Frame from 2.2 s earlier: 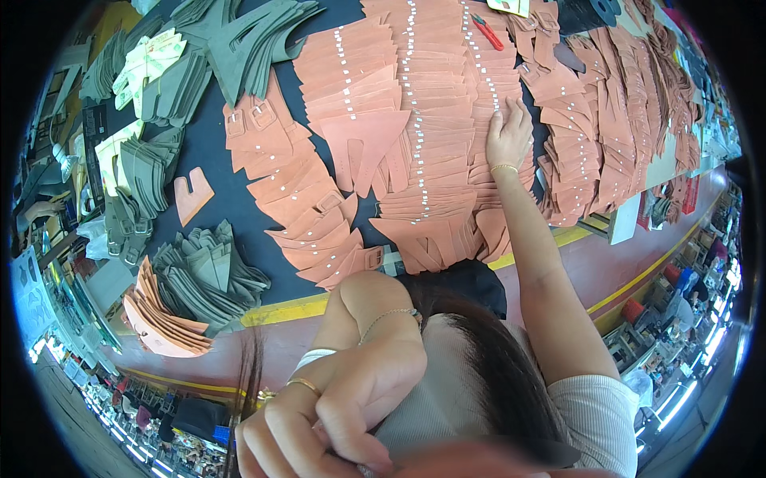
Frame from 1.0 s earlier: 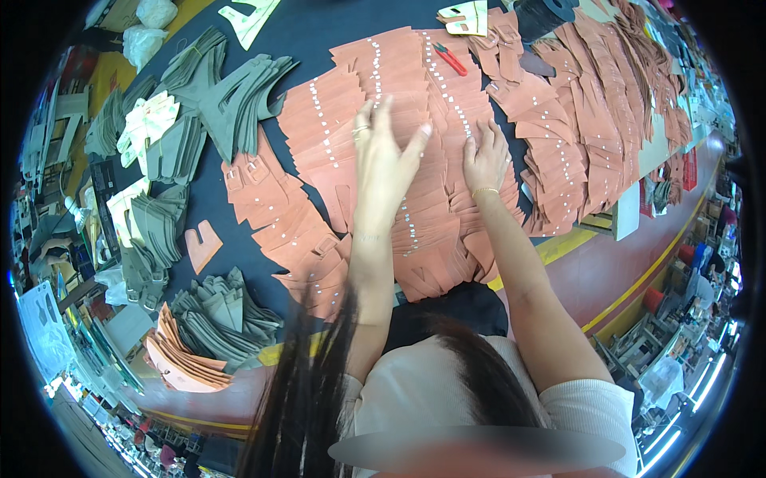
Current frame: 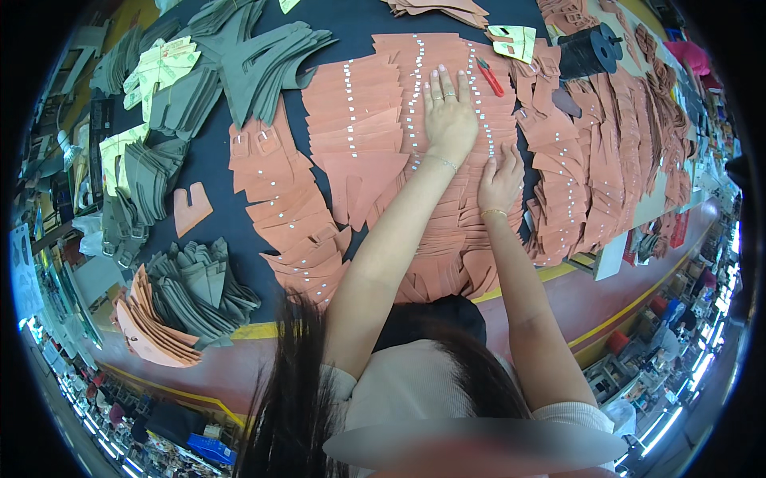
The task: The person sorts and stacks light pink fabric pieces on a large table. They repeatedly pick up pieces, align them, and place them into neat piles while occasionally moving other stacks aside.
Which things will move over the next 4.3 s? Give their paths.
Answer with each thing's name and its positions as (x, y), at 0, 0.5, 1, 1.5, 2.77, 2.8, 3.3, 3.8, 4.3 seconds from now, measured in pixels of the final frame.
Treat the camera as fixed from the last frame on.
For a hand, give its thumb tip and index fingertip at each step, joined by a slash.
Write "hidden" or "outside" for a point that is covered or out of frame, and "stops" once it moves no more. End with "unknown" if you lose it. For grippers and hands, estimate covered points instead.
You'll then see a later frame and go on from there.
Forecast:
left hand: (469, 99)/(458, 71) (472, 103)/(460, 71) (470, 94)/(460, 72) (456, 90)/(447, 72) (414, 80)/(406, 61) (415, 80)/(407, 58) (492, 276)/(510, 265) (443, 312)/(439, 302) (535, 298)/(534, 288)

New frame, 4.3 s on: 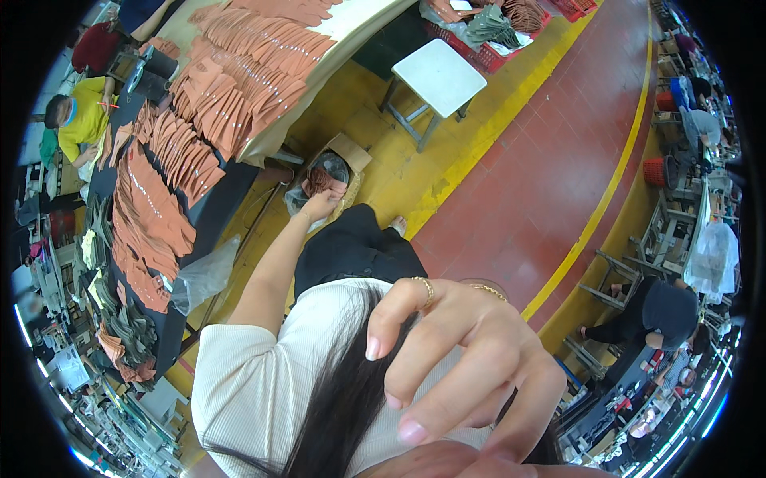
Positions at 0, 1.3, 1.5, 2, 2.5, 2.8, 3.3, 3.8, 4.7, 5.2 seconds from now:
left hand: (335, 204)/(333, 196) (284, 80)/(286, 86) (271, 22)/(274, 29) outside outside outside outside outside outside outside
right hand: (478, 452)/(487, 454) outside outside outside outside outside outside outside outside outside

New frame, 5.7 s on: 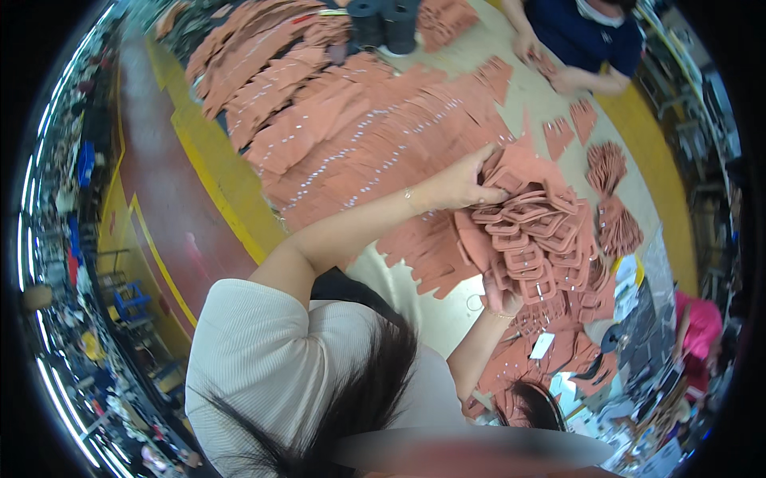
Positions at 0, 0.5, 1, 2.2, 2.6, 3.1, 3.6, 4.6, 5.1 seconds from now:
stack of pink buckle pieces: (530, 227) (234, 184) (167, 188) (116, 148) (123, 114) (167, 42) (210, 40) (201, 22) (201, 22)
left hand: (505, 198)/(504, 145) (237, 175)/(236, 130) (188, 177)/(186, 158) (138, 144)/(140, 128) (149, 110)/(153, 98) (190, 58)/(197, 46) (223, 61)/(233, 58) (228, 52)/(242, 60) (233, 53)/(246, 56)
right hand: (527, 274)/(521, 249) (329, 213)/(324, 191) (245, 208)/(241, 188) (169, 158)/(174, 147) (176, 126)/(181, 115) (225, 73)/(234, 62) (261, 80)/(276, 73) (229, 42)/(236, 43) (226, 31)/(233, 31)

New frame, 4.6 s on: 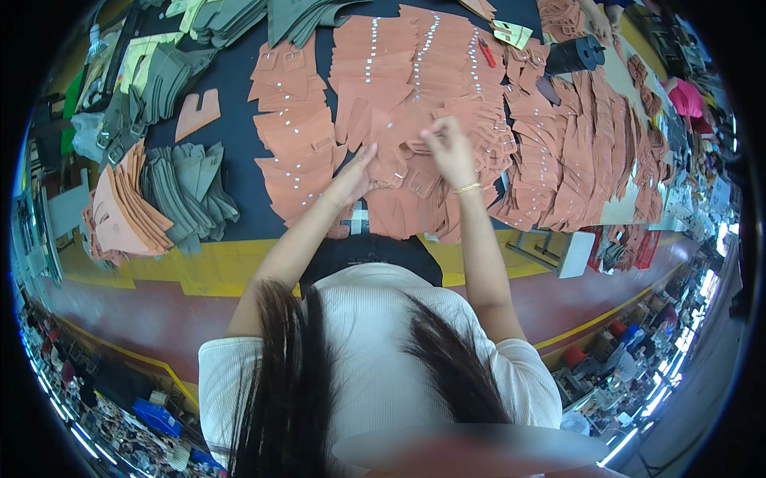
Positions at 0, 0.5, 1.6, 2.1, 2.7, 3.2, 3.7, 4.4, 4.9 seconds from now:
small bunch of pink buckle pieces: (385, 149) (392, 152) (361, 150) (361, 165) (365, 174) (373, 154) (378, 169) (374, 202) (378, 209)
pink buckle fabric piece: hidden hidden (447, 172) (448, 174) (448, 174) (462, 178) (396, 193) (387, 224) (386, 227)
left hand: (377, 148)/(382, 143) (379, 144)/(382, 134) (346, 148)/(354, 140) (352, 166)/(359, 157) (359, 163)/(368, 164) (354, 140)/(375, 146) (383, 142)/(383, 160) (383, 203)/(380, 197) (382, 205)/(380, 198)
right hand: (419, 134)/(432, 128) (421, 120)/(421, 113) (463, 161)/(471, 144) (456, 160)/(468, 143) (467, 133)/(464, 119) (477, 178)/(477, 159) (407, 188)/(405, 177) (402, 225)/(410, 203) (400, 225)/(404, 205)

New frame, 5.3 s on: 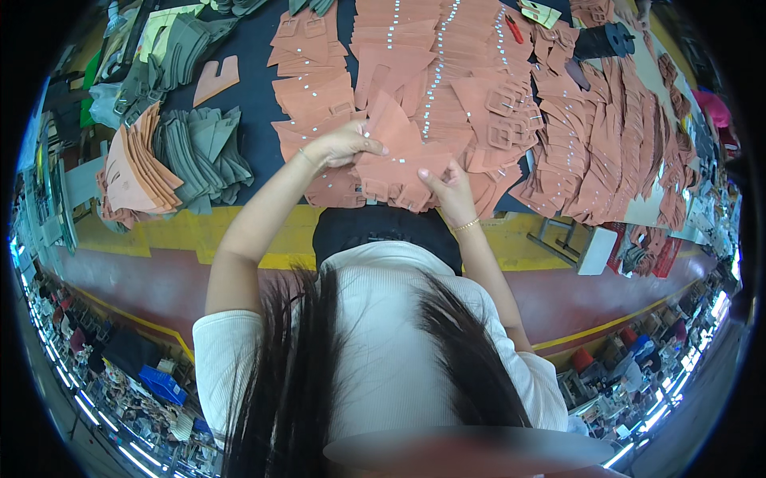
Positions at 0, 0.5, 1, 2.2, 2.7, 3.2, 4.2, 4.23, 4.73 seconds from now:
small bunch of pink buckle pieces: (397, 153) (339, 143) (336, 145) (328, 141) (328, 144) (324, 139) (324, 151) stops
pink buckle fabric piece: (403, 174) (343, 165) (340, 167) (325, 163) (323, 162) (324, 164) (339, 180) stops
left hand: (386, 151)/(394, 139) (336, 140)/(341, 133) (332, 141)/(338, 132) (323, 143)/(331, 126) (317, 134)/(322, 102) (314, 134)/(310, 86) (337, 159)/(328, 125) (337, 160)/(327, 126) (323, 171)/(303, 141)
right hand: (420, 170)/(424, 155) (361, 158)/(366, 142) (358, 154)/(364, 140) (352, 150)/(360, 147) (355, 152)/(366, 149) (335, 162)/(342, 157) (483, 97)/(492, 60) (482, 98)/(491, 62) (497, 114)/(507, 100)

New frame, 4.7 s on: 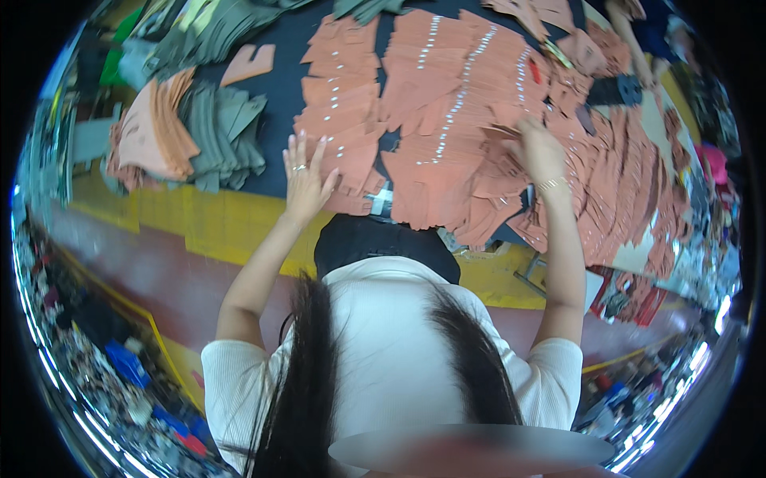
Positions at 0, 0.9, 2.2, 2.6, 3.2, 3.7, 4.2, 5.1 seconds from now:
pink buckle fabric piece: (512, 137) (353, 176) (363, 187) (361, 187) (362, 186) (362, 186) (362, 186) hidden
pink buckle fabric piece: hidden (520, 132) (520, 132) (520, 132) (520, 132) (512, 129) (519, 126) (384, 200)
left hand: (335, 173)/(323, 139) (339, 188)/(329, 171) (339, 201)/(318, 177) (339, 200)/(314, 173) (339, 201)/(312, 174) (322, 196)/(298, 171) (324, 203)/(298, 179) (357, 210)/(353, 209)
right hand: (509, 144)/(520, 132) (385, 167)/(381, 155) (389, 189)/(400, 172) (396, 193)/(407, 178) (437, 189)/(437, 178) (525, 124)/(530, 112) (528, 128)/(533, 112) (406, 196)/(409, 189)

